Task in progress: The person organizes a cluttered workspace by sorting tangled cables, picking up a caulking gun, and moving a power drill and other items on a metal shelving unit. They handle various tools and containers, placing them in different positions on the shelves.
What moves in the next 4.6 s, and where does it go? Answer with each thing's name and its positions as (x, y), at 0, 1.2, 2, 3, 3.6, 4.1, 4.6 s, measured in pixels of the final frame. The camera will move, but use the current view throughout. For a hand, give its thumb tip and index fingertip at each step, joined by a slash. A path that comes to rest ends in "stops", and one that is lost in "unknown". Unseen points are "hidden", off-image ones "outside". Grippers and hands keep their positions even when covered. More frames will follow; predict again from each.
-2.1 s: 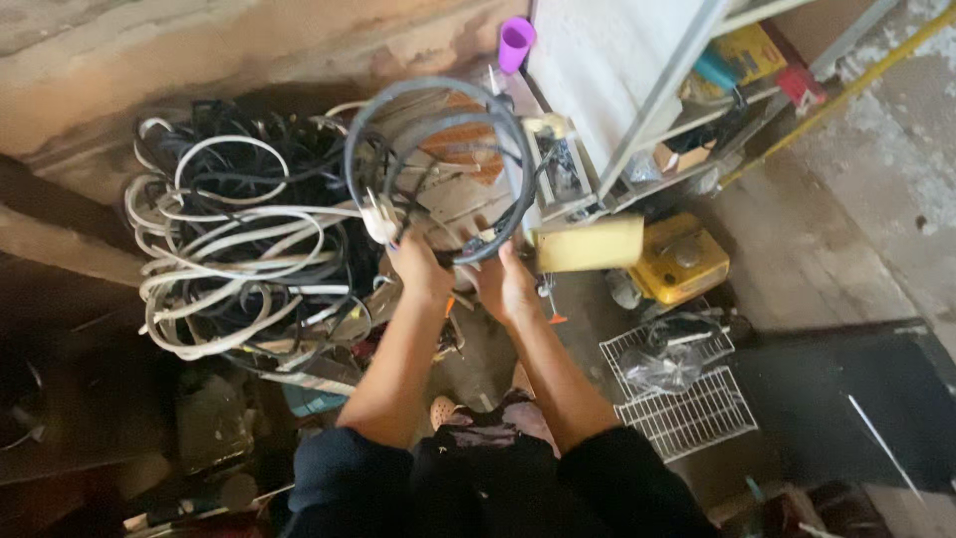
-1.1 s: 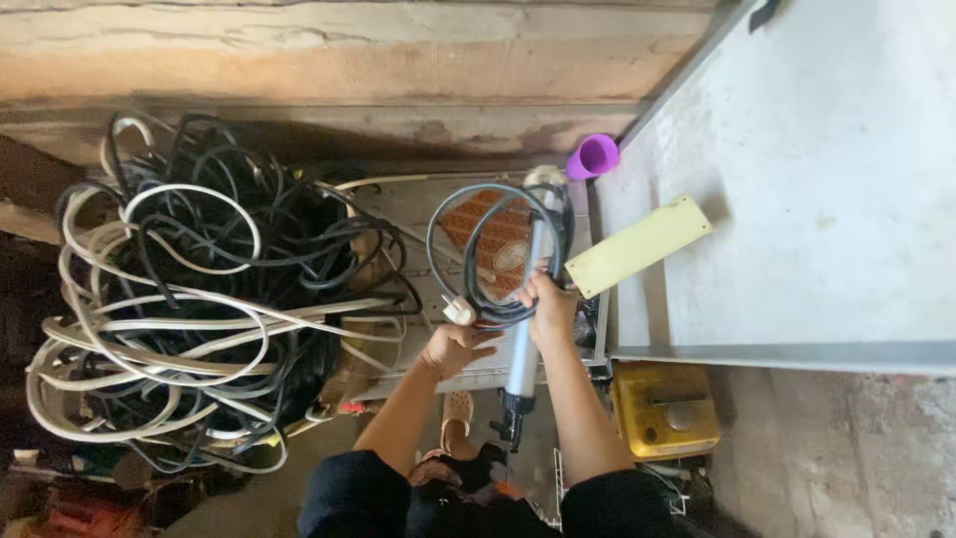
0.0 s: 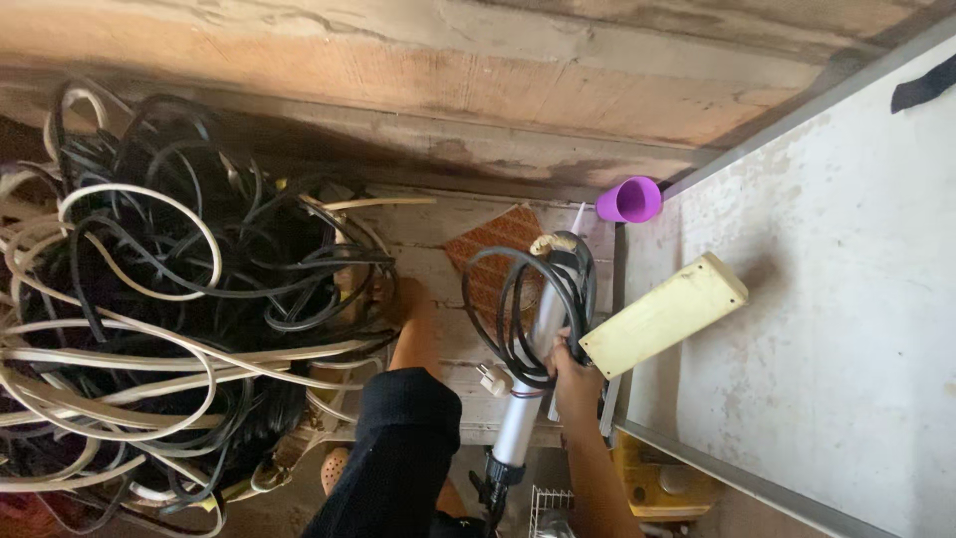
cream power strip with coiled dark cord: (565, 311) (504, 391) (578, 417) (444, 296) (465, 301) (475, 340) (475, 340)
flat white cable: (149, 381) (58, 365) (122, 342) stops
cardboard box of tangled cables: (172, 299) (172, 299) (172, 299) (116, 358) (131, 334) (134, 347) (189, 342)
silver caulking gun: (535, 366) (535, 366) (535, 366) (535, 366) (535, 366) (553, 374) (541, 373)
left hand: (418, 268)/(412, 271) (30, 311)/(40, 310) (380, 404)/(415, 374) (253, 301)/(193, 248) (332, 287)/(289, 224) (401, 367)/(416, 321) (430, 397)/(461, 359)
right hand: (558, 339)/(563, 335) (499, 363)/(508, 354) (563, 392)/(572, 389) (477, 282)/(471, 276) (485, 313)/(533, 295) (490, 442)/(539, 423) (501, 465)/(549, 444)

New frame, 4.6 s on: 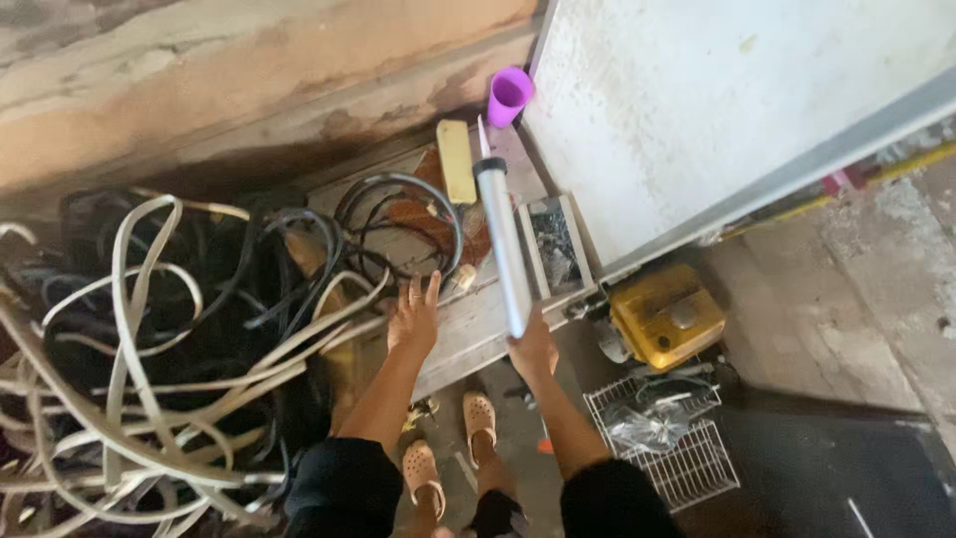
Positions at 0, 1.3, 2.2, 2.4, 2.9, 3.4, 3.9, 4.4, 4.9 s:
cream power strip with coiled dark cord: (411, 221) (408, 238) stops
silver caulking gun: (506, 254) (497, 244) (493, 250) (505, 242) (510, 235) (518, 233) (513, 228) (539, 217) (538, 211)
metal tray of screws: (554, 247) (554, 247) (554, 240) (543, 228) (505, 266) (499, 275) (503, 287) (513, 287) (508, 263)
left hand: (426, 313)/(435, 271) (450, 281)/(443, 260) (532, 341)/(504, 298) (557, 334)/(534, 298) (530, 326)/(528, 300) (495, 309)/(467, 293) (501, 316)/(461, 294) (505, 306)/(475, 286) (497, 283)/(480, 292)
right hand: (509, 338)/(539, 304) (510, 332)/(532, 292) (534, 280)/(577, 238) (533, 272)/(572, 226) (513, 315)/(536, 262) (490, 324)/(523, 275) (537, 284)/(552, 241) (555, 277)/(571, 240) (552, 278)/(574, 243)

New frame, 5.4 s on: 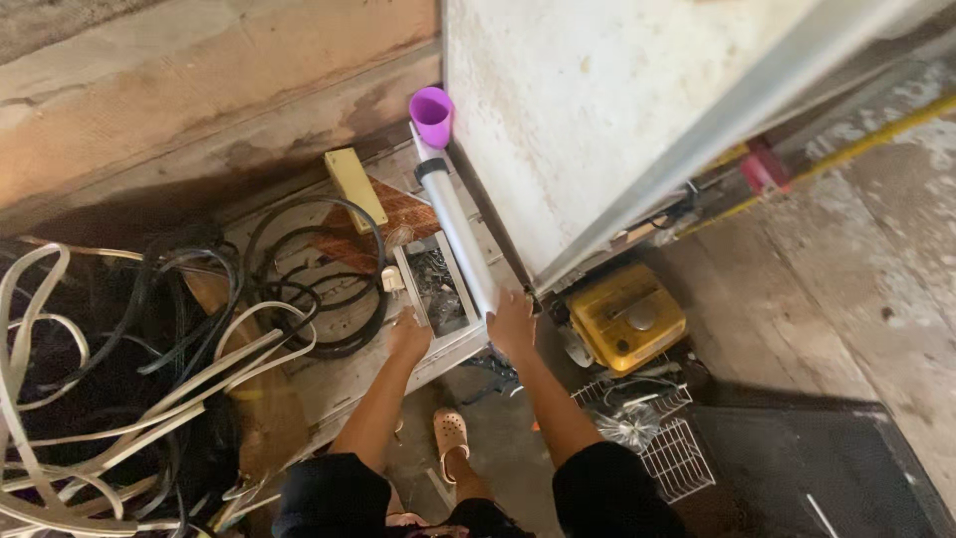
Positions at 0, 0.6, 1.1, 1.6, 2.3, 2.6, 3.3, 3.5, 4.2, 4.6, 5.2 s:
purple plastic cup: (432, 117) (432, 117) (432, 117) (447, 130) (443, 310) (480, 461) (533, 473) (476, 416) (385, 354) (382, 349) (375, 335)
left hand: (425, 325)/(411, 308) (451, 483)/(446, 473) (413, 367)/(405, 329) (408, 233)/(397, 198) (424, 396)/(405, 330) (489, 517)/(472, 420) (559, 522)/(527, 473) (492, 463)/(452, 419) (406, 402)/(374, 362) (410, 373)/(387, 347) (650, 293)/(676, 269)
right hand: (490, 316)/(506, 288) (486, 487)/(490, 485) (429, 312)/(429, 281) (447, 155)/(450, 137) (421, 399)/(422, 360) outside outside (502, 489)/(506, 479) (412, 388)/(401, 361) (459, 389)/(425, 364) (673, 204)/(693, 178)

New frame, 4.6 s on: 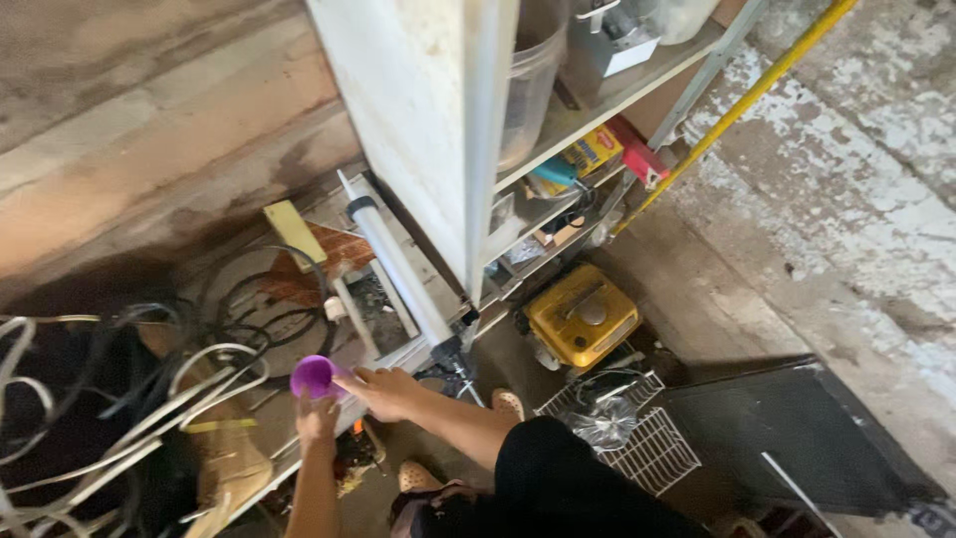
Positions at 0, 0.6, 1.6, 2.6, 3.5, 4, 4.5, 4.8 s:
teal power drill: (556, 173) (556, 173) (555, 185) (551, 455) (572, 537) (583, 457) (549, 348) (541, 294)
left hand: (333, 392)/(313, 373) (509, 286)/(520, 262) (567, 247)/(544, 230) (567, 529)/(567, 463) outside (569, 537)/(579, 478) (534, 397)/(558, 375) (532, 344)/(554, 322)
right hand: (374, 397)/(340, 380) (529, 212)/(539, 189) (579, 218)/(584, 184) outside outside (619, 510)/(599, 459) (563, 370)/(563, 352) (564, 308)/(552, 300)

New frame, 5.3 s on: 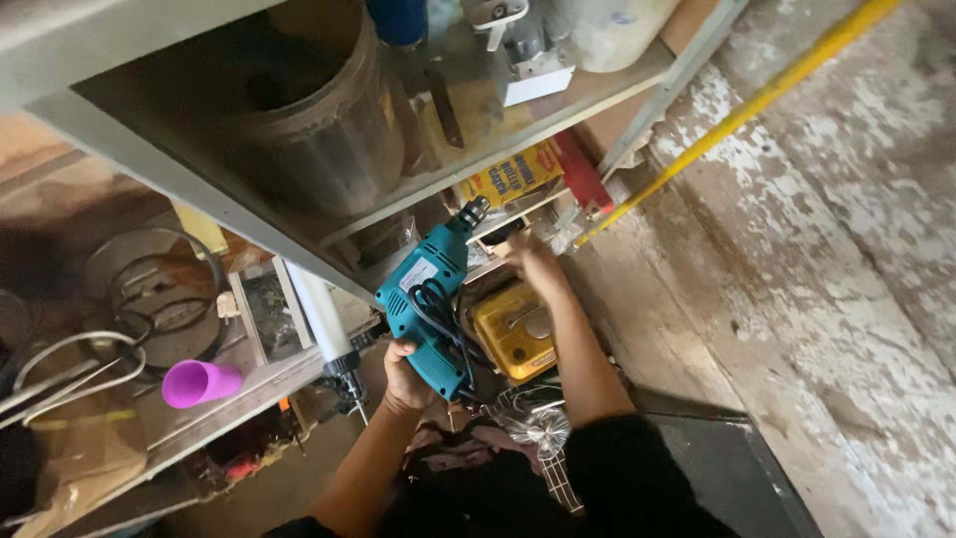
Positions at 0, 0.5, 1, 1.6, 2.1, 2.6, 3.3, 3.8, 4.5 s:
teal power drill: (426, 296) (431, 284) (427, 274) (422, 264) (422, 258) (444, 250) (486, 218) (561, 181) (596, 159)
left hand: (413, 348)/(443, 314) (419, 336)/(449, 310) (412, 329)/(441, 301) (407, 309)/(434, 283) (409, 299)/(431, 276) (427, 287)/(452, 265) (469, 261)/(493, 237) (545, 188)/(562, 172) (559, 169)/(583, 166)
right hand: (513, 242)/(512, 240) (519, 191)/(510, 201) (559, 159)/(552, 154) (523, 208)/(520, 205) (524, 181)/(522, 176) (553, 191)/(582, 177) (586, 188)/(600, 187) (597, 201)/(572, 197) (574, 159)/(602, 135)

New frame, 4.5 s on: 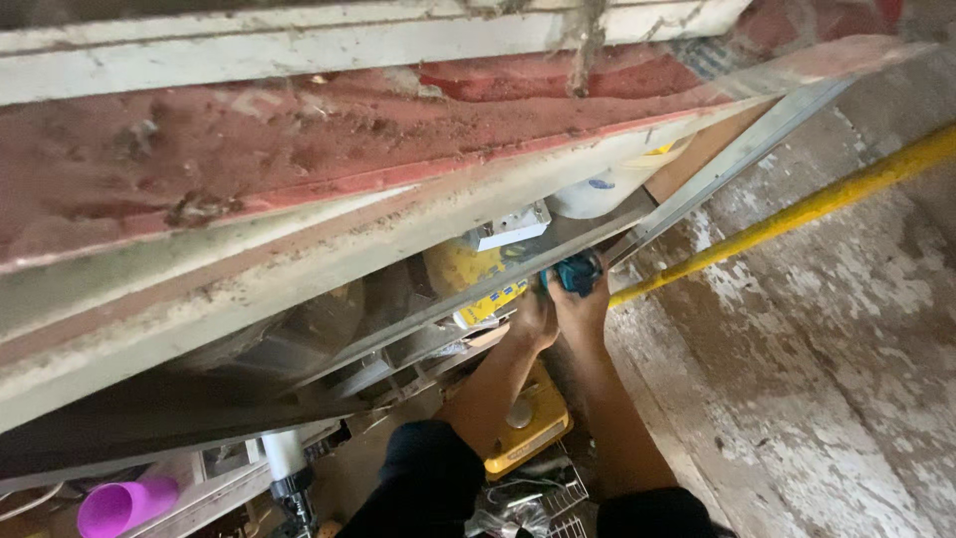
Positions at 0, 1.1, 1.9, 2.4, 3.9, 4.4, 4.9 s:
teal power drill: (574, 273) (503, 280) (527, 268) stops
small brown cardboard box: hidden hidden (406, 314) (405, 311) (403, 338) (408, 326) (436, 312)
clear plastic container: (366, 371) (366, 371) (363, 357) (372, 358) (367, 365) (361, 354) (372, 350)
left hand: (537, 270)/(562, 268) (450, 353)/(452, 342) (377, 395)/(371, 377) (381, 400)/(374, 378) (381, 404)/(373, 375) (385, 368)/(380, 354) (388, 380)/(394, 339)
right hand: (551, 276)/(580, 253) (499, 288)/(527, 250) (389, 289)/(384, 288) (408, 309)/(410, 294) (422, 362)/(422, 355) (417, 298)/(417, 284) (462, 290)/(464, 268)

